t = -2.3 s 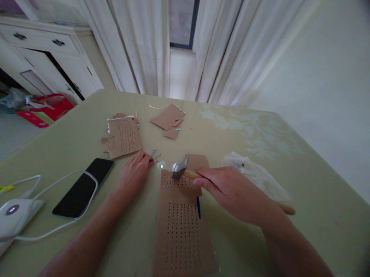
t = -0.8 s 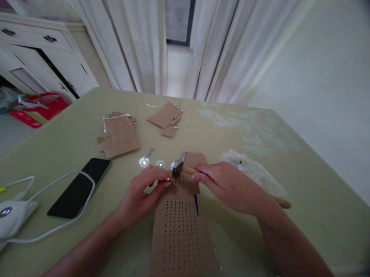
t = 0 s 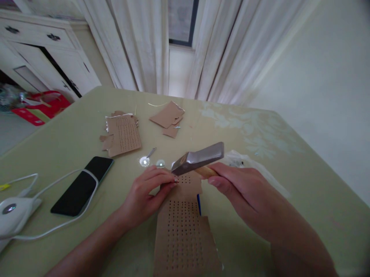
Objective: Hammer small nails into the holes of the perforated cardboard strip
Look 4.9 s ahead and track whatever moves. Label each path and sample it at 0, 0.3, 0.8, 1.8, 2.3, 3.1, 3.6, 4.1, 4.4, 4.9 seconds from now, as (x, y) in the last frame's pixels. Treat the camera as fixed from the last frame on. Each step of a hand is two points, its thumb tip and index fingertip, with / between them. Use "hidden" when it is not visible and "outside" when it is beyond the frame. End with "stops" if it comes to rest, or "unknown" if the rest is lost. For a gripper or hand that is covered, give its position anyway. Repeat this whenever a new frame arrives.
wooden-handled hammer: (206, 171) (203, 176) (202, 178) (197, 177) (198, 176) (198, 160) (198, 160) (196, 164) (194, 166) (193, 167)
small metal nail: hidden hidden hidden hidden (159, 165) (165, 169) (169, 177) (175, 181) stops
left hand: (172, 182)/(177, 184) (172, 182)/(176, 184) (176, 192)/(178, 177) (172, 184)/(173, 167) (159, 165)/(162, 163) (157, 170)/(161, 170) (161, 178)/(167, 176) (172, 182)/(176, 183) stops
right hand: (203, 178)/(203, 188) (200, 182)/(197, 187) (204, 182)/(197, 185) (198, 179)/(203, 191) (201, 179)/(201, 188) (191, 177)/(198, 172) (191, 168)/(200, 171) (194, 171)/(203, 177) (191, 172)/(201, 180) (191, 172)/(197, 179)

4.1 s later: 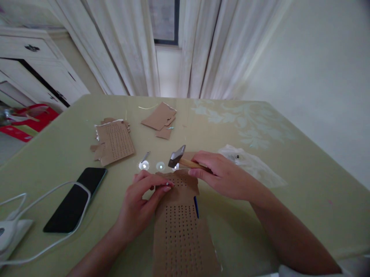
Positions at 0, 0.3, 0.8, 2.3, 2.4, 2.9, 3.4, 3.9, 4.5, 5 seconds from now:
wooden-handled hammer: (190, 164) (188, 166) (188, 167) (200, 172) (199, 174) (196, 184) (195, 179) (190, 180) (189, 181) (197, 148)
left hand: (168, 184)/(171, 185) (169, 184)/(173, 185) (168, 185)/(173, 185) (171, 184)/(174, 187) (170, 184)/(174, 188) (170, 186)/(174, 191) (174, 190)/(176, 188) (177, 193)/(175, 178) (176, 190)/(173, 170) (175, 180)/(173, 168)
right hand: (188, 171)/(198, 176) (186, 173)/(197, 179) (186, 172)/(193, 178) (198, 180)/(210, 190) (197, 185)/(208, 194) (197, 190)/(205, 198) (197, 188)/(205, 194) (194, 186)/(196, 193) (190, 187)/(191, 190) (193, 152)/(197, 158)

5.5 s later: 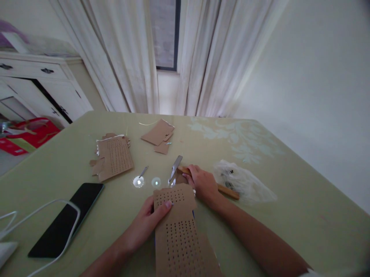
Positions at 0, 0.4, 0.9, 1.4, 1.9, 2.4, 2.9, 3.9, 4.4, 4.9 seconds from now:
small metal nail: (143, 172) (143, 172) (143, 172) (143, 172) (145, 177) (146, 179) (146, 179) (145, 177) (173, 194) (174, 198)
flat blue block: (172, 235) (155, 248) stops
left hand: (170, 198)/(170, 197) (170, 203)/(171, 202) (169, 202)/(172, 203) (144, 179)/(147, 171) (144, 181)/(146, 182) (143, 182)/(144, 184) (144, 182)/(144, 184) (142, 177)/(146, 176) (170, 196)/(170, 195) (173, 199)/(174, 199)

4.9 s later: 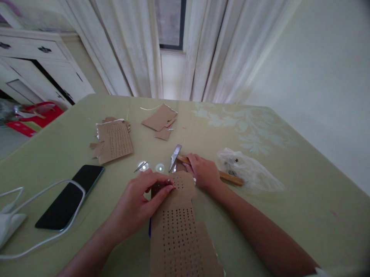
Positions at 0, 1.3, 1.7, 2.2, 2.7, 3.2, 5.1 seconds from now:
wooden-handled hammer: (188, 162) (198, 145) (201, 168) (197, 177) (197, 178) (193, 185) hidden
left hand: (171, 185)/(173, 186) (172, 187)/(175, 187) (173, 187)/(177, 186) (173, 188)/(178, 190) (172, 189)/(178, 191) (172, 189)/(176, 194) (142, 164)/(142, 166)
right hand: (184, 163)/(187, 162) (198, 151)/(203, 161) (202, 174)/(212, 187) (202, 183)/(209, 192) (201, 186)/(205, 193) (198, 190)/(202, 195) unknown

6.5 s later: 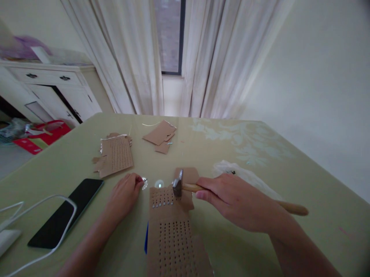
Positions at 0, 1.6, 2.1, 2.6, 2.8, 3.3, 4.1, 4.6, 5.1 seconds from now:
wooden-handled hammer: (194, 188) hidden (194, 186) (196, 183) (197, 180) (201, 176) stops
small metal nail: (143, 181) (144, 181) (144, 181) (144, 181) (143, 180) (160, 178) (174, 192) (172, 192) (176, 196)
left hand: (140, 182)/(140, 184) (140, 183)/(142, 186) (139, 184)/(142, 187) (137, 186)/(141, 187) (138, 178)/(140, 179) (154, 176)/(156, 175) (171, 193)/(174, 192) (170, 194)/(174, 194) (174, 198)/(178, 197)

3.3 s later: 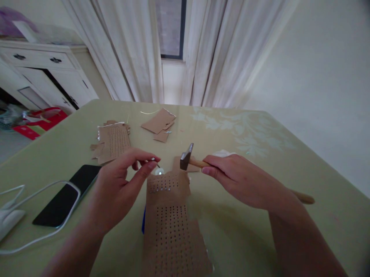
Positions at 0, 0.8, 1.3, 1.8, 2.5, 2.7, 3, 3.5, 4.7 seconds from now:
wooden-handled hammer: (200, 164) (201, 163) (201, 164) (200, 166) (202, 166) (204, 173) (206, 174) (197, 181) (197, 179)
small metal nail: (157, 165) (172, 179) (169, 180) (173, 183) (174, 185) (175, 187) (176, 187) hidden hidden
left hand: (152, 163)/(154, 162) (169, 179)/(172, 179) (167, 181)/(172, 181) (171, 184)/(175, 184) (172, 186)/(175, 188) (172, 187)/(175, 190) (172, 188)/(172, 193) (172, 187)/(173, 192) (174, 188)/(177, 194)
right hand: (203, 167)/(206, 174) (202, 166)/(208, 176) (203, 167)/(213, 179) (202, 169)/(212, 181) (203, 169)/(212, 181) (202, 178)/(206, 188) (201, 181)/(205, 189) (200, 184)/(202, 192) (200, 183)/(205, 192)

